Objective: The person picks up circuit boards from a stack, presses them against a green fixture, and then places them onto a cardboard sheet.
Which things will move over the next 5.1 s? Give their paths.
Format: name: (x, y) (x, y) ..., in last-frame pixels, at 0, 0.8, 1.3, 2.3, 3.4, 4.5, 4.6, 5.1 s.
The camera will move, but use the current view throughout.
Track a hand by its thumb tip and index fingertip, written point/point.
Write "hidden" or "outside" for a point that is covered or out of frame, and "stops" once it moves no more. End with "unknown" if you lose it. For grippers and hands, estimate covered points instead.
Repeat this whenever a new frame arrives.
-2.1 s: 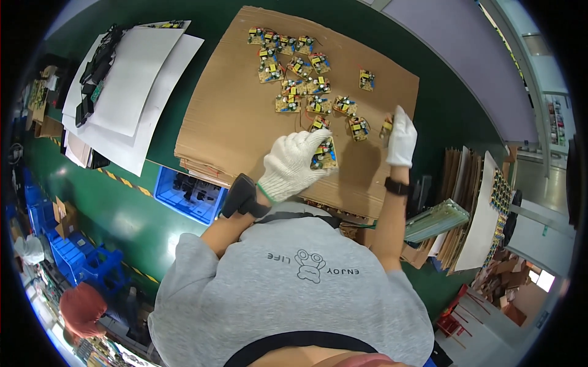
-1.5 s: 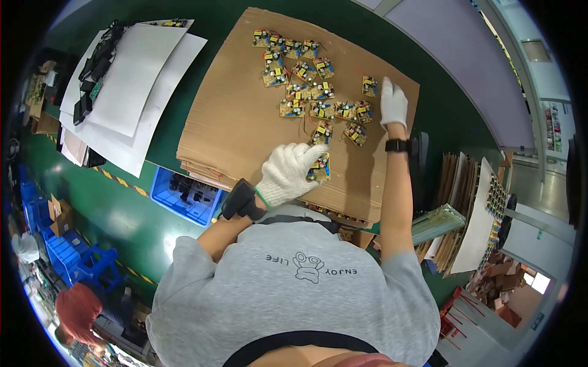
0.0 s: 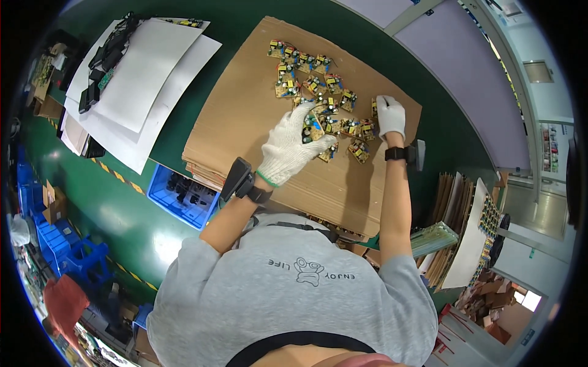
yellow circuit board strip: hidden hidden hidden hidden (490, 221) (457, 242) (445, 250) (429, 251)
short yellow circuit board strip: (313, 127) (329, 116) (348, 70) hidden hidden hidden hidden hidden
left hand: (329, 141)/(309, 106) (329, 127)/(318, 81) (362, 87)/(347, 31) (356, 74)/(360, 49) (343, 96)/(333, 77) (363, 178)/(364, 163) (365, 184)/(367, 169) (385, 198)/(389, 186)
right hand: (378, 96)/(380, 94) (367, 88)/(367, 95) (384, 71)/(375, 69) (383, 112)/(388, 109) (467, 242)/(469, 244) (453, 234)/(455, 232) (437, 241)/(443, 241) (423, 243)/(422, 248)

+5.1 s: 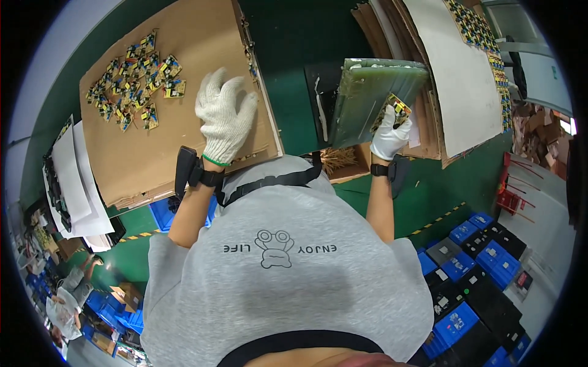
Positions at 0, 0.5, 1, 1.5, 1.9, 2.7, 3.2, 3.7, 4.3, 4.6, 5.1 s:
yellow circuit board strip: (392, 112) (392, 111) (367, 128) (300, 136) (269, 127) (167, 152) (136, 150) (157, 143) (167, 142) (152, 157) (145, 151)
small yellow circuit board: hidden hidden hidden hidden hidden hidden (209, 95) (188, 77) stops
left hand: (252, 95)/(240, 81) (284, 114)/(279, 97) (316, 124)/(306, 96) (295, 107)/(297, 103) (257, 106)/(264, 96) (172, 157)/(180, 130) (149, 139)/(161, 118) (163, 128)/(173, 122) (160, 124)/(172, 125) (152, 132)/(165, 128) (142, 130)/(156, 123)
right hand: (387, 105)/(396, 112) (396, 98)/(400, 103) (367, 107)/(369, 111) (318, 108)/(317, 95) (297, 112)/(301, 109) (216, 83)/(223, 95) (222, 52)/(219, 72) (217, 39)/(229, 37) (189, 91)/(197, 110) (185, 98)/(195, 99) (178, 116)/(182, 94)

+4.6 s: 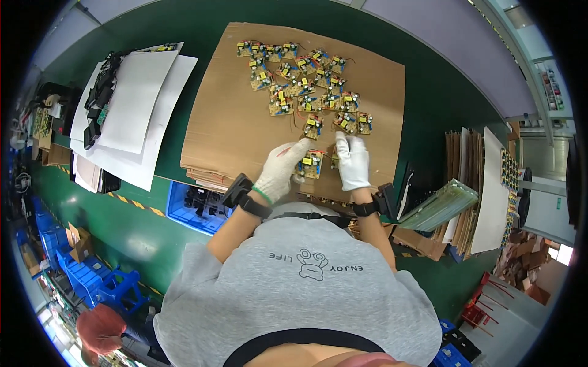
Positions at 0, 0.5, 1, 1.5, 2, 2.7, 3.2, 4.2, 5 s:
yellow circuit board strip: hidden hidden hidden hidden hidden (512, 175) (499, 165) (473, 206) (452, 216)
left hand: (304, 141)/(311, 145) (299, 132)/(308, 135) (300, 139)/(311, 150) (281, 147)/(244, 112) (289, 139)/(278, 138) (328, 163)/(319, 157) (359, 174)/(354, 173) (387, 179)/(376, 153) (285, 193)/(302, 174)
right hand: (342, 135)/(342, 140) (325, 143)/(338, 129) (324, 140)/(318, 145) (347, 160)/(368, 149) (334, 154)/(346, 139) (479, 201)/(494, 206) (498, 162)/(496, 175) (474, 198)/(473, 193) (439, 214)/(456, 220)

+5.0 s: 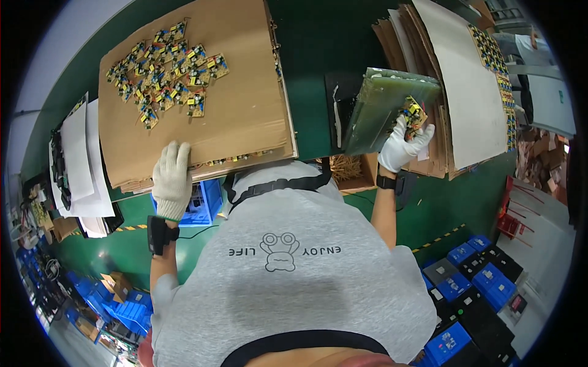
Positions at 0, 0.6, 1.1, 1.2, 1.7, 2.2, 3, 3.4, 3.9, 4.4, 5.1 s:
yellow circuit board strip: (410, 117) (409, 111) (406, 112) (409, 111) (396, 118) (365, 118) (407, 114) (409, 111) (408, 110) (377, 109) (218, 119)
left hand: (187, 167)/(188, 143) (183, 167)/(183, 142) (189, 172)/(190, 147) (189, 173)/(190, 148) (213, 143)/(217, 120) (342, 137)/(342, 119) (312, 96)/(297, 60) (308, 103)/(296, 74) (321, 123)/(317, 98) (344, 136)/(333, 94) (227, 127)/(213, 99)
right hand: (398, 120)/(427, 121) (417, 107)/(414, 112) (423, 104)/(416, 107) (427, 105)/(419, 103) (417, 111)/(403, 112) (404, 132)/(413, 123) (397, 118)/(404, 119) (410, 116)/(408, 119) (415, 114)/(412, 112) (389, 116)/(379, 110) (230, 74)/(235, 89)

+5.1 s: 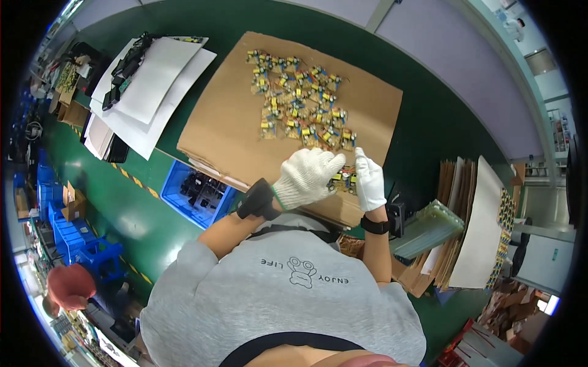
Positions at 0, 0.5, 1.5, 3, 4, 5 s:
yellow circuit board strip: (342, 181) (320, 149) (300, 109) (313, 133) (310, 135) (301, 138)
left hand: (331, 186)/(341, 162) (309, 156)/(313, 128) (313, 120)/(299, 81) (326, 149)/(311, 94) (321, 151)/(308, 97) (285, 108)/(299, 112)
right hand: (357, 152)/(348, 162) (335, 120)/(326, 133) (361, 90)/(363, 101) (364, 110)/(380, 114) (369, 99)/(379, 97) (316, 113)/(311, 113)

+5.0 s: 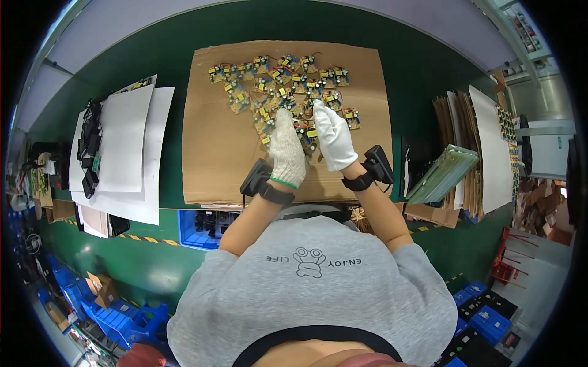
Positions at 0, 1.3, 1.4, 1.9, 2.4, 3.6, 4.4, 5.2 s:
large white sheet with circuit panels: (493, 151) (493, 151) (493, 151) (493, 151) (493, 151) (487, 141) (463, 134) (467, 135)
yellow circuit board strip: hidden hidden hidden hidden hidden hidden (510, 192) (500, 218)
small yellow circuit board: hidden (352, 121) (369, 120) (363, 116) (363, 126) stops
left hand: (275, 114)/(290, 112) (318, 116)/(315, 111) (318, 118)/(318, 114) (313, 126)/(315, 131) (315, 131)/(314, 139) (346, 126)/(345, 126) (353, 132)/(353, 134) (358, 141)/(355, 148)
right hand: (314, 109)/(305, 108) (351, 103)/(354, 109) (365, 99)/(369, 105) (363, 104)/(366, 103) (386, 127)/(395, 118) (495, 197)/(494, 193) (501, 185)/(502, 196) (504, 211)/(500, 221)

